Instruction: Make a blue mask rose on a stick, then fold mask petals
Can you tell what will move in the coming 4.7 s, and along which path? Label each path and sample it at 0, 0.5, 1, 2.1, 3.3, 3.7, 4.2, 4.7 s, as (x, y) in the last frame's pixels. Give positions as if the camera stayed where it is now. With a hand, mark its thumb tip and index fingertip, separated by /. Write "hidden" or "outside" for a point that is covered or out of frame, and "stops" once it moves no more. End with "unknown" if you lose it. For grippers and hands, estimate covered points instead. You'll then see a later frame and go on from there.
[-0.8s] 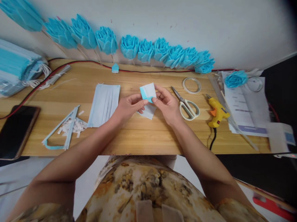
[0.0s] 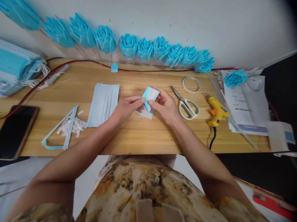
small blue and white mask piece: (149, 97) (150, 104) (148, 106) (147, 104) (151, 99) (150, 99) (149, 101) (148, 98)
left hand: (148, 99)/(145, 105) (151, 105)/(146, 111) (151, 101)/(144, 110) (147, 98)/(143, 108) (146, 99)/(146, 106) (148, 101)/(145, 106) (149, 104)/(144, 108) (147, 101)/(143, 106)
right hand: (147, 102)/(148, 88) (147, 102)/(149, 101) (152, 103)/(148, 103) (148, 100)/(150, 107) (150, 100)/(154, 104) (150, 100)/(154, 106) (153, 95)/(153, 106) (149, 101)/(147, 93)

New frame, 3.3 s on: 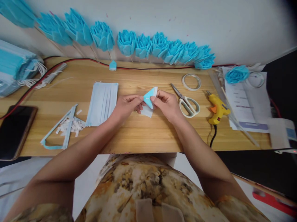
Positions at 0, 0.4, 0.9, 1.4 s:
right hand: (149, 98)/(154, 103) (149, 98)/(154, 104) (152, 93)/(153, 104) (149, 99)/(146, 91)

